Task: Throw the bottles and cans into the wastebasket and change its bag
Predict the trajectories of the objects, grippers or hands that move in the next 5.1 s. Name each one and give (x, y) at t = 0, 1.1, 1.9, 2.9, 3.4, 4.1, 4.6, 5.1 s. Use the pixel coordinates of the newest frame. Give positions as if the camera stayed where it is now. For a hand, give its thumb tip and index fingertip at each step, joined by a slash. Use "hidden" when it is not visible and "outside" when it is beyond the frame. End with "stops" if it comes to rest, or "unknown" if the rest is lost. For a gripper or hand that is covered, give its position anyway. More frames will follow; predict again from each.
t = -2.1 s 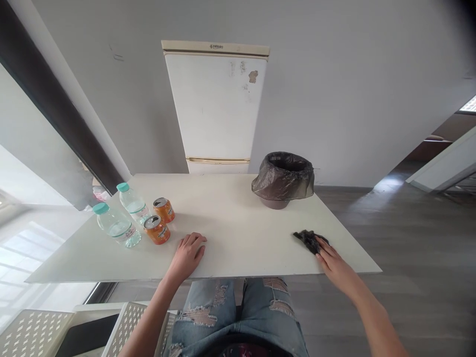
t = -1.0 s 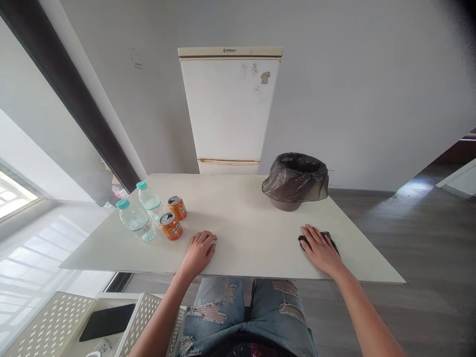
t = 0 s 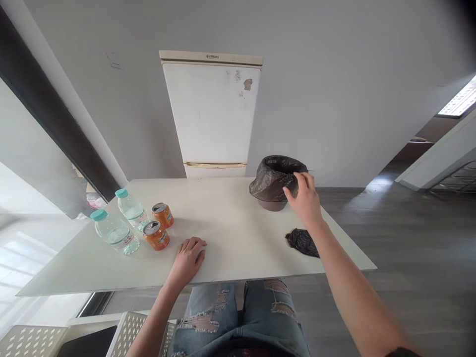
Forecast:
mauve plastic wastebasket: (277, 186) (237, 203) (226, 210) stops
translucent dark bin liner: (277, 179) (236, 199) (228, 211) stops
clear bottle with teal cap: (115, 232) (115, 232) (115, 232) (115, 232) (115, 232) (220, 168) (225, 183) (228, 192)
left hand: (200, 251)/(206, 247) (201, 252)/(206, 247) (201, 251)/(202, 252) (109, 229)/(89, 221) (116, 213)/(100, 213) (235, 151)/(227, 149) (228, 191)/(235, 188) (230, 190)/(238, 183)
right hand: (286, 188)/(292, 174) (246, 202)/(245, 198) (273, 206)/(269, 200) (257, 222)/(257, 224) stops

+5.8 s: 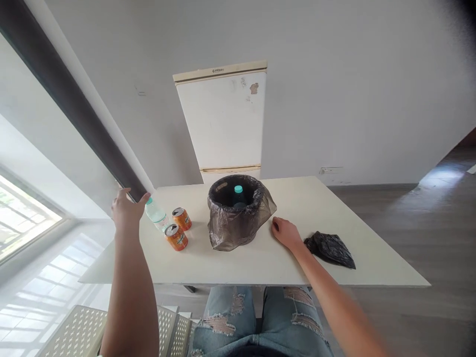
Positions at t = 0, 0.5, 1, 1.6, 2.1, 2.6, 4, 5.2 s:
clear bottle with teal cap: (156, 214) (139, 194) (226, 178) (244, 198) (245, 201) (252, 204) stops
orange soda can: (176, 237) (176, 237) (176, 237) (176, 237) (176, 237) (176, 237) (230, 193) hidden
left hand: (149, 194)/(130, 192) (140, 190)/(128, 185) (214, 174)/(208, 162) (247, 201)/(251, 195) (243, 202)/(251, 199) (197, 188)/(197, 186) (231, 194)/(227, 186) (175, 199)/(164, 198)

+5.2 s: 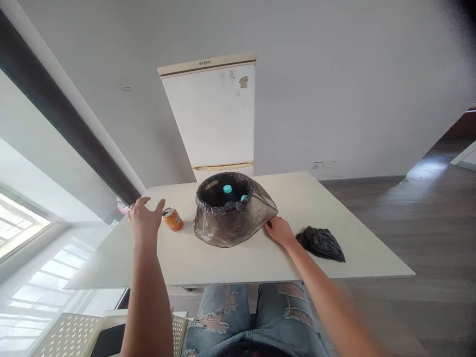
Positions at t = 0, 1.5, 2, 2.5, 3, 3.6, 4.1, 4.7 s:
translucent dark bin liner: (232, 212) (232, 212) (232, 212) (232, 212) (223, 208) (215, 195) (213, 194) (217, 190)
orange soda can: (173, 219) (217, 193) (219, 199) (216, 196) stops
left hand: (163, 199)/(153, 198) (220, 194)/(210, 186) (223, 199)/(214, 199) (176, 200)/(178, 196) (196, 217)/(189, 200) (167, 190)/(173, 192) (171, 187)/(175, 188) (171, 187)/(169, 198)
right hand: (268, 222)/(267, 225) (268, 222)/(268, 225) (268, 222)/(267, 225) (267, 222)/(267, 226) (262, 214)/(266, 195) (283, 184)/(279, 190) (283, 182)/(287, 190) (285, 173)/(287, 172)

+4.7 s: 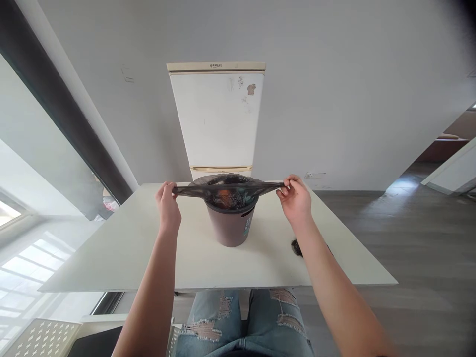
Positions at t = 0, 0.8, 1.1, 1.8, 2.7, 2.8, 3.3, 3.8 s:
left hand: (174, 185)/(172, 197) (198, 177)/(197, 174) (195, 176)/(196, 173) (191, 206)/(198, 185) (220, 175)/(224, 175) (225, 176)/(233, 176) (244, 183)/(248, 183) (230, 173)/(236, 176)
right hand: (289, 181)/(291, 180) (261, 174)/(260, 175) (260, 175)/(263, 173) (294, 186)/(269, 183) (255, 179)/(251, 168) (246, 181)/(243, 176) (235, 185)/(233, 183) (241, 184)/(245, 188)

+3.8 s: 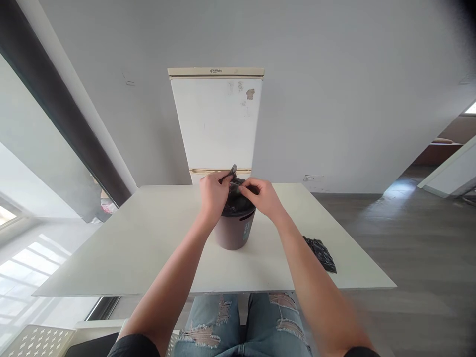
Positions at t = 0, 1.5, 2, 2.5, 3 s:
left hand: (230, 177)/(235, 179) (220, 181)/(222, 179) (213, 187)/(218, 186) (198, 184)/(200, 184) (200, 224)/(202, 223)
right hand: (240, 187)/(245, 191) (255, 191)/(256, 199) (262, 202)/(272, 210) (244, 190)/(241, 190) (235, 189)/(234, 195)

